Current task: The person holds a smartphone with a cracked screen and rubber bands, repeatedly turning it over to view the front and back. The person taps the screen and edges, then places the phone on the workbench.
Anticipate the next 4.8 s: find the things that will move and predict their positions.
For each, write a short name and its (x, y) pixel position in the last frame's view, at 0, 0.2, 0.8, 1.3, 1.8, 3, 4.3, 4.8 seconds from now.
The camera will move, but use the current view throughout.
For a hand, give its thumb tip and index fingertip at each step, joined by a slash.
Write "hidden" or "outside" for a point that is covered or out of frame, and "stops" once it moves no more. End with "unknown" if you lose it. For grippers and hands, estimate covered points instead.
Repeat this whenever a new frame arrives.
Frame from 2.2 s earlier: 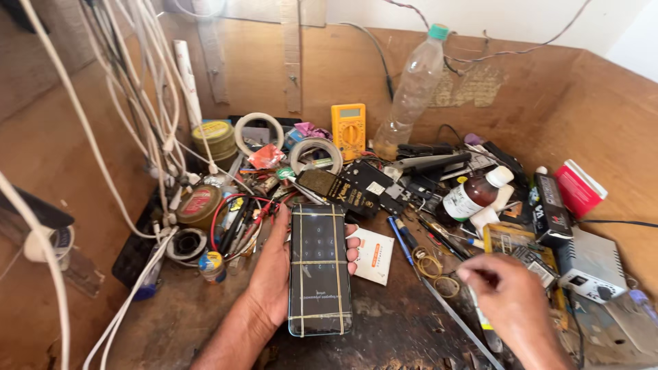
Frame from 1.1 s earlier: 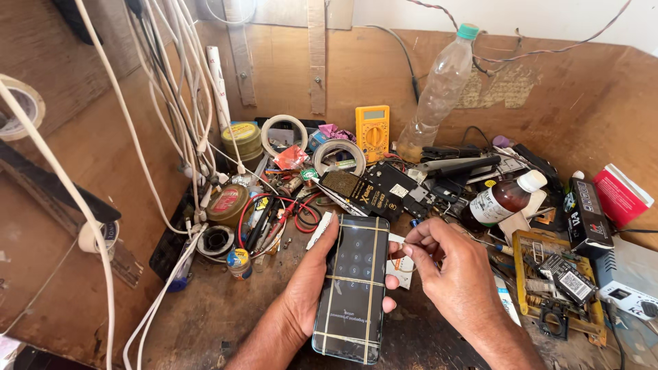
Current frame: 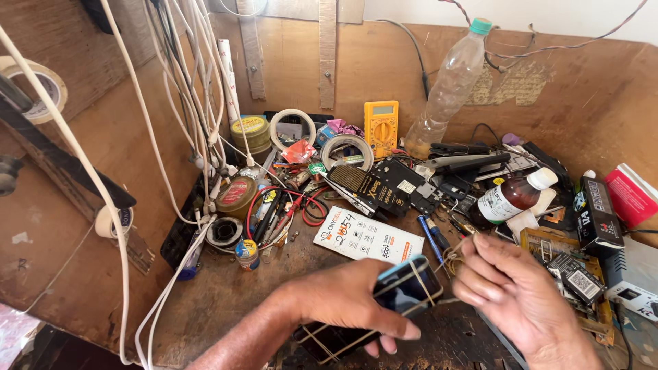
smartphone wrapped in rubber bands: (370, 310) (368, 323) (404, 333) outside outside outside outside outside
tan rubber band: (450, 263) (439, 320) (490, 329) outside outside outside hidden outside
left hand: (412, 335)/(406, 316) (409, 351)/(397, 334) (446, 345)/(456, 320) outside outside outside outside outside
right hand: (484, 241)/(469, 256) (457, 266)/(426, 259) (537, 364)/outside outside outside outside outside outside

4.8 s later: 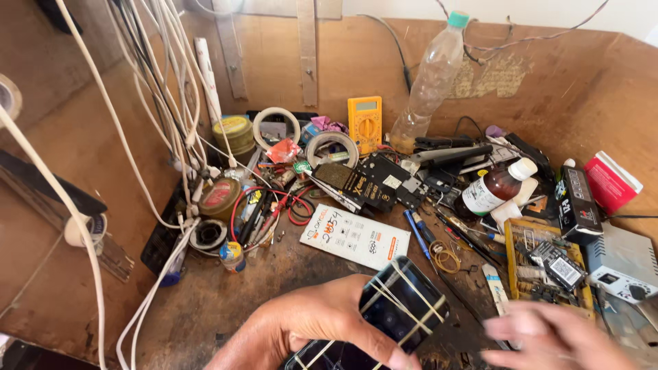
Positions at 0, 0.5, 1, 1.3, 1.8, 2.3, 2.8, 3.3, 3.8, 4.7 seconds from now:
smartphone wrapped in rubber bands: (378, 329) (377, 286) (379, 242) (373, 225) (372, 224) (370, 218) (368, 202) (372, 204) (362, 209) (364, 214)
tan rubber band: (396, 302) (405, 252) (381, 228) (371, 228) (370, 222) (368, 212) (364, 211) (361, 210) (357, 208) (360, 216)
left hand: (398, 367)/(417, 334) (390, 210)/(435, 280) (403, 280)/(359, 218) (393, 246)/(388, 210) (389, 236)/(386, 208) (384, 226)/(383, 201) (363, 204)/(384, 203) (373, 211)/(395, 197) (366, 217)/(384, 200) (379, 229)/(377, 203)
right hand: (505, 325)/(494, 316) (447, 253)/(425, 257) (418, 201)/(407, 212) (420, 197)/(411, 194) (399, 205)/(404, 191) (393, 208)/(397, 206) (403, 188)/(402, 179) (392, 179)/(397, 173) (385, 186)/(385, 182) (388, 206)/(395, 192)

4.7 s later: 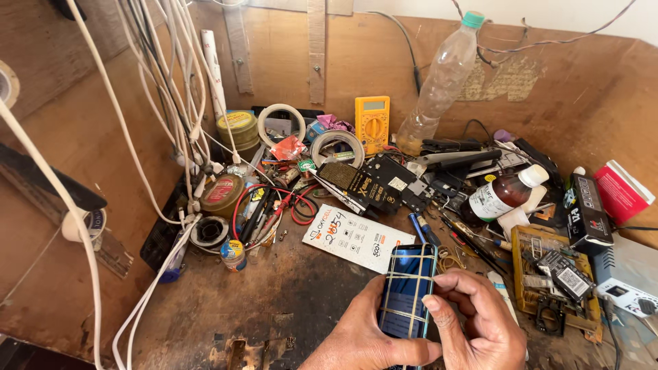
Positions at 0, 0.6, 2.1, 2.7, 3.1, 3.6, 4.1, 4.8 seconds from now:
smartphone wrapped in rubber bands: (406, 306) (402, 317) (437, 364) (407, 362) (399, 353) (394, 352) (385, 326) (364, 265)
tan rubber band: (404, 313) (399, 326) hidden hidden hidden hidden hidden hidden
left hand: (435, 350)/(419, 287) (428, 367)/(415, 298) outside/(386, 270) outside/(371, 282) outside/(367, 289) (356, 340)/(352, 279) (349, 278)/(402, 304) (331, 239)/(362, 241)
right hand: (434, 295)/(442, 276) (431, 308)/(438, 295) (503, 291)/(439, 268) (475, 283)/(419, 271) (463, 280)/(413, 272) (457, 272)/(410, 268) (453, 230)/(402, 234) (397, 250)/(399, 240)

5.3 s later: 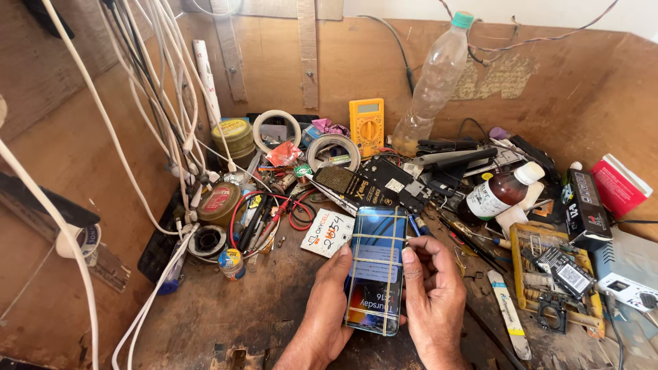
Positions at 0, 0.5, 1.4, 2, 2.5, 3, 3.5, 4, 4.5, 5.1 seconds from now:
smartphone wrapped in rubber bands: (375, 270) (396, 305) (392, 301) (383, 306) (395, 277) (365, 233) (359, 220) (354, 217) (344, 208) (332, 208)
left hand: (342, 248)/(371, 248) (357, 257)/(410, 276) (357, 254)/(405, 271) (353, 253)/(398, 272) (321, 195)/(374, 244) (331, 188)/(356, 179) (337, 179)/(362, 173) (337, 174)/(363, 172) (324, 170)/(342, 169) (308, 170)/(330, 170)
right hand: (408, 254)/(409, 244) (486, 233)/(438, 239) (449, 260)/(445, 238) (476, 251)/(441, 241) (468, 258)/(446, 256) (423, 265)/(411, 251) (415, 254)/(412, 244) (405, 242)/(403, 237) (392, 223)/(390, 230) (381, 225)/(378, 229)

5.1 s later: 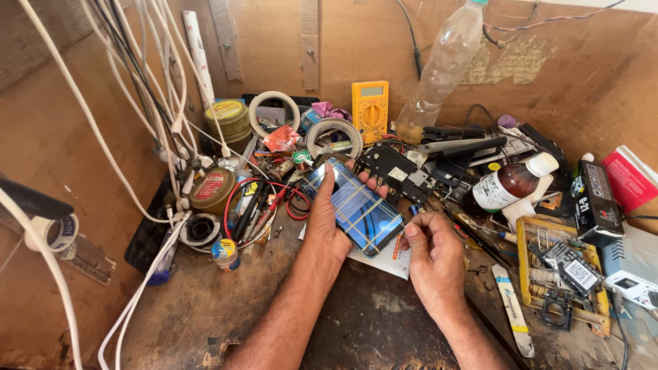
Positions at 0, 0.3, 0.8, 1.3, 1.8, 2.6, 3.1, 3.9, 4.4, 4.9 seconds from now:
smartphone wrapped in rubber bands: (353, 207) (346, 207) (344, 209) (343, 208) (344, 209) (339, 213) (331, 212) (341, 211) (349, 210) (349, 206)
left hand: (327, 164)/(350, 164) (321, 166)/(345, 162) (322, 168)/(343, 162) (319, 166)/(344, 160) (329, 168)/(352, 160) (300, 170)/(336, 169) (267, 172)/(340, 164) (286, 164)/(343, 163) (294, 166)/(352, 170) (306, 169)/(348, 171)
right hand: (409, 228)/(406, 231) (405, 230)/(410, 218) (395, 235)/(397, 229) (406, 232)/(405, 222) (394, 236)/(391, 231) (394, 242)/(396, 227) (393, 235)/(390, 225) (336, 252)/(376, 201) (355, 244)/(386, 207) (359, 240)/(387, 209)

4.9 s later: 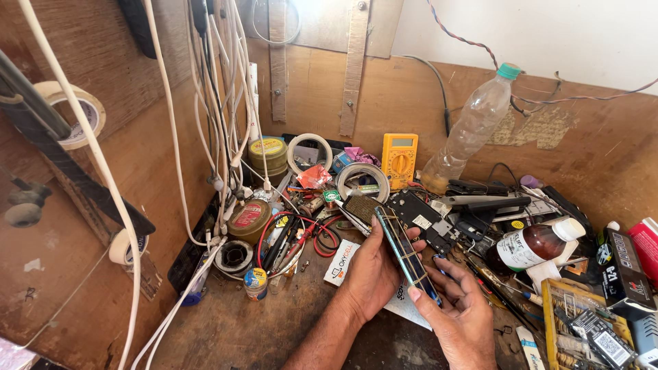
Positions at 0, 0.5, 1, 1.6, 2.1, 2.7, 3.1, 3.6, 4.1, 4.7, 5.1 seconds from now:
smartphone wrapped in rubber bands: (406, 257) (405, 259) (399, 248) (406, 250) (398, 253) (399, 255) (401, 252) (371, 253) (356, 264) stops
left hand: (370, 219)/(406, 224) (369, 220)/(408, 224) (362, 207)/(418, 220) (386, 199)/(437, 217) (380, 202)/(429, 220) (384, 207)/(426, 226) (386, 201)/(427, 229) (389, 245)/(386, 228) (369, 246)/(362, 218) (362, 246)/(356, 222) (365, 245)/(358, 227)
right hand: (416, 291)/(440, 262) (411, 291)/(439, 263) (453, 241)/(449, 236) (443, 209)/(439, 201) (437, 206)/(433, 205) (442, 208)/(433, 204) (444, 217)/(440, 208) (378, 213)/(375, 203) (363, 217)/(360, 209) (358, 218)/(353, 210) (359, 219)/(353, 211)

